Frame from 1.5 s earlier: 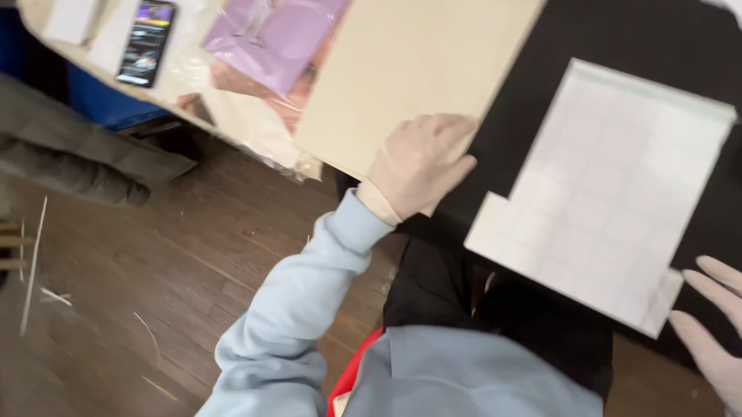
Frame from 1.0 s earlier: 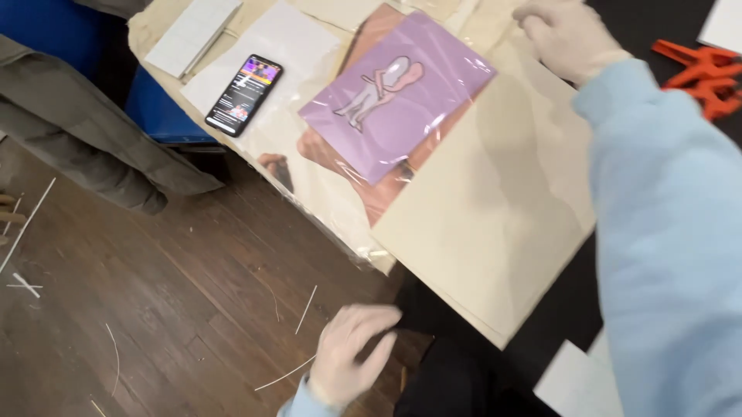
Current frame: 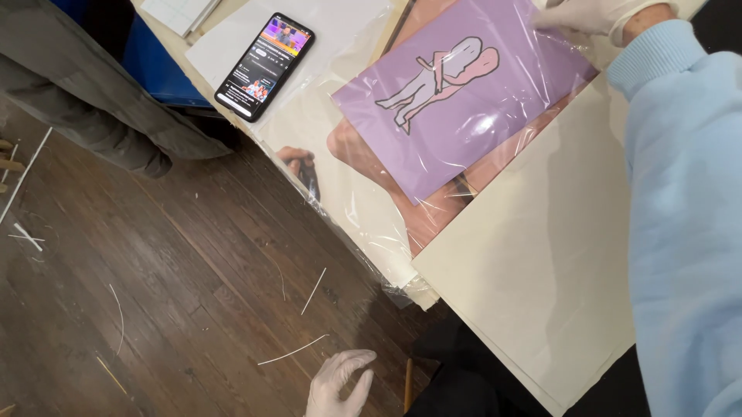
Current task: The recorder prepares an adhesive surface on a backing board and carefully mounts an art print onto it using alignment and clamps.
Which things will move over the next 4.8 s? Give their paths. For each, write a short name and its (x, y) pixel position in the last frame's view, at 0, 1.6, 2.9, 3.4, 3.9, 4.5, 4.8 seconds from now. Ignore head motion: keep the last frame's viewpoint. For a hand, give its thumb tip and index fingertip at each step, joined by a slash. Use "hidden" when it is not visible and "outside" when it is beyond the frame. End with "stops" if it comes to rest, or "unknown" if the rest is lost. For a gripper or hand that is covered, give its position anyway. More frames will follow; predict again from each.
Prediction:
purple art print of two embracing figures: (464, 86) hidden outside outside outside outside outside
left hand: (369, 374)/(369, 361) (428, 360)/(431, 330) outside outside outside outside outside
right hand: (533, 19)/(559, 33) outside outside outside outside outside outside

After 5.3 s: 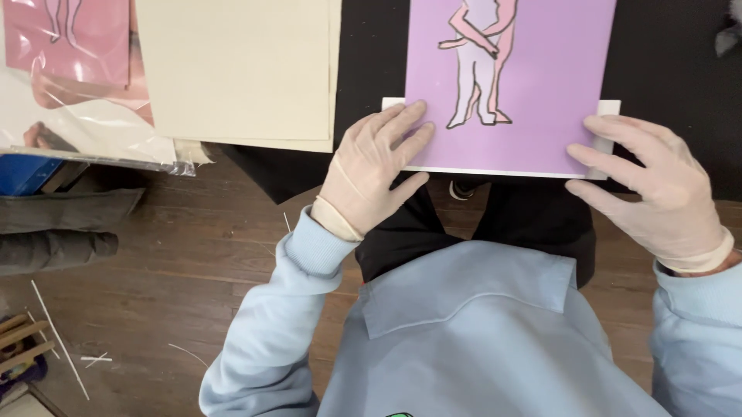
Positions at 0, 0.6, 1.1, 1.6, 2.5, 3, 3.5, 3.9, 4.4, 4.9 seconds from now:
purple art print of two embracing figures: (508, 49) (502, 52) (500, 52) (499, 52) (495, 52) stops

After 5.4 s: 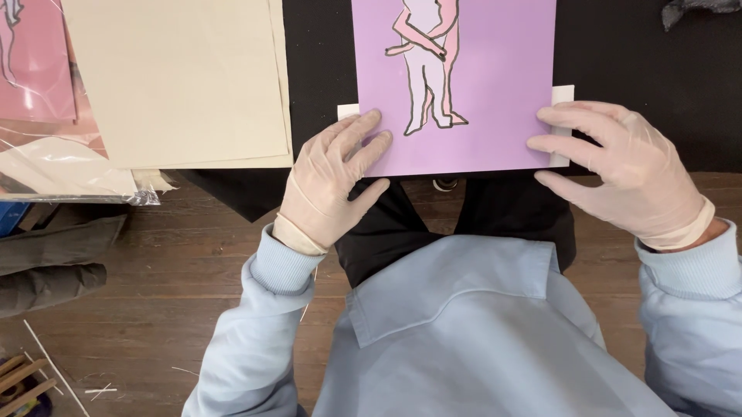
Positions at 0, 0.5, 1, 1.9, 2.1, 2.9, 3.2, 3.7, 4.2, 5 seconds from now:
purple art print of two embracing figures: (454, 47) (457, 41) (476, 56) (475, 71) (473, 69) (474, 66) (475, 63) (470, 60) (472, 61) (462, 47)
left hand: (382, 185)/(387, 132) (375, 180)/(390, 129) (375, 174)/(403, 123) (376, 171)/(401, 122) (391, 174)/(401, 126) (390, 172)/(405, 132) (392, 174)/(404, 133) (388, 173)/(399, 131) (387, 175)/(400, 134) (419, 138)/(400, 123)
right hand: (544, 172)/(537, 139) (551, 163)/(543, 136) (569, 166)/(564, 139) (561, 169)/(563, 139) (563, 168)/(561, 140) (562, 173)/(556, 149) (563, 172)/(557, 147) (562, 168)/(557, 144) (563, 172)/(558, 147) (547, 183)/(549, 148)

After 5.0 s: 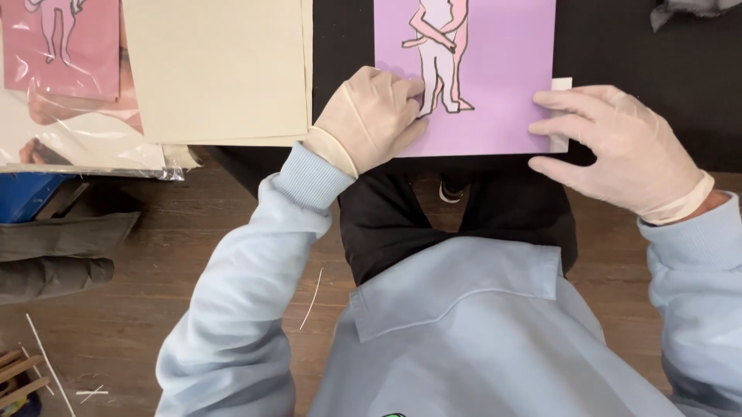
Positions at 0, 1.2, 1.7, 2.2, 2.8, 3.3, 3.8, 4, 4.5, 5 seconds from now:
purple art print of two embracing figures: (464, 42) (477, 83) stops
white board strip: hidden outside (667, 15) (640, 147) (450, 183) (453, 184) (460, 181) (468, 178) (473, 162) (472, 162)
left hand: (424, 121)/(407, 107) (461, 107)/(457, 78) (450, 94)/(454, 78) (443, 110)/(448, 103) (462, 131)/(474, 120) (445, 146)/(478, 125) (447, 152)/(472, 123) (451, 152)/(467, 117) (455, 145)/(474, 107) (454, 144)/(466, 108)
right hand: (539, 163)/(540, 129) outside unknown

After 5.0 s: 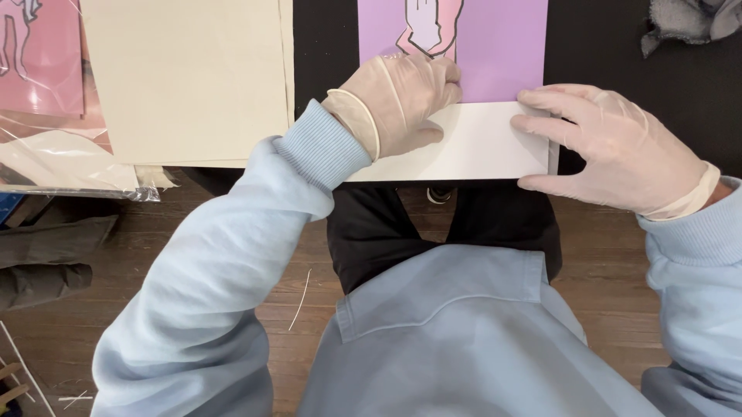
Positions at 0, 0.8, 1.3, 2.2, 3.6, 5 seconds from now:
white board strip: (452, 141) (447, 139) (446, 140) (427, 150) stops
left hand: (433, 128)/(443, 90) (428, 126)/(438, 86) (426, 124)/(435, 89) (440, 194)/(442, 147) (411, 207)/(415, 177) (397, 210)/(404, 178)
right hand: (529, 177)/(521, 120) (507, 178)/(493, 122) (485, 181)/(462, 148) (486, 172)/(460, 153) (371, 94)/(359, 57) unknown

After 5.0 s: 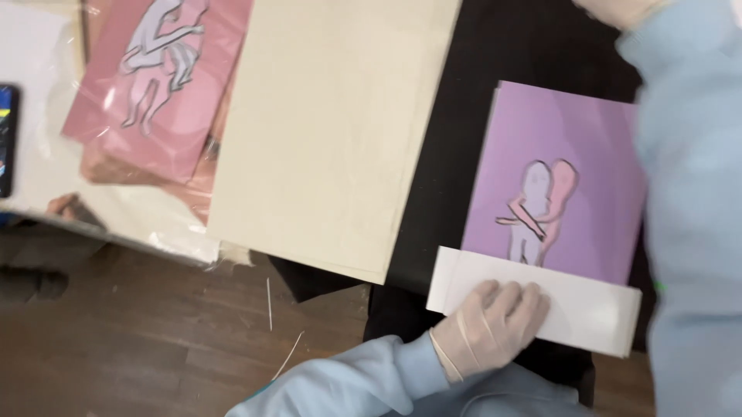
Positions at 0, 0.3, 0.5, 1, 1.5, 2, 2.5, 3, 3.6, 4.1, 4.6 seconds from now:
orange spring clamp: hidden (736, 170) (723, 220) outside outside (609, 394) (630, 384) (618, 344) (620, 325) (622, 328) (619, 311)
left hand: (522, 319)/(540, 291) (532, 302)/(558, 270) (533, 294)/(559, 261) (532, 276)/(572, 264) (540, 268)/(585, 263) (544, 268)/(598, 262) (543, 264)/(597, 258) (546, 271)/(594, 258) (544, 272)/(591, 260) (545, 277)/(590, 257) (546, 279)/(586, 260)

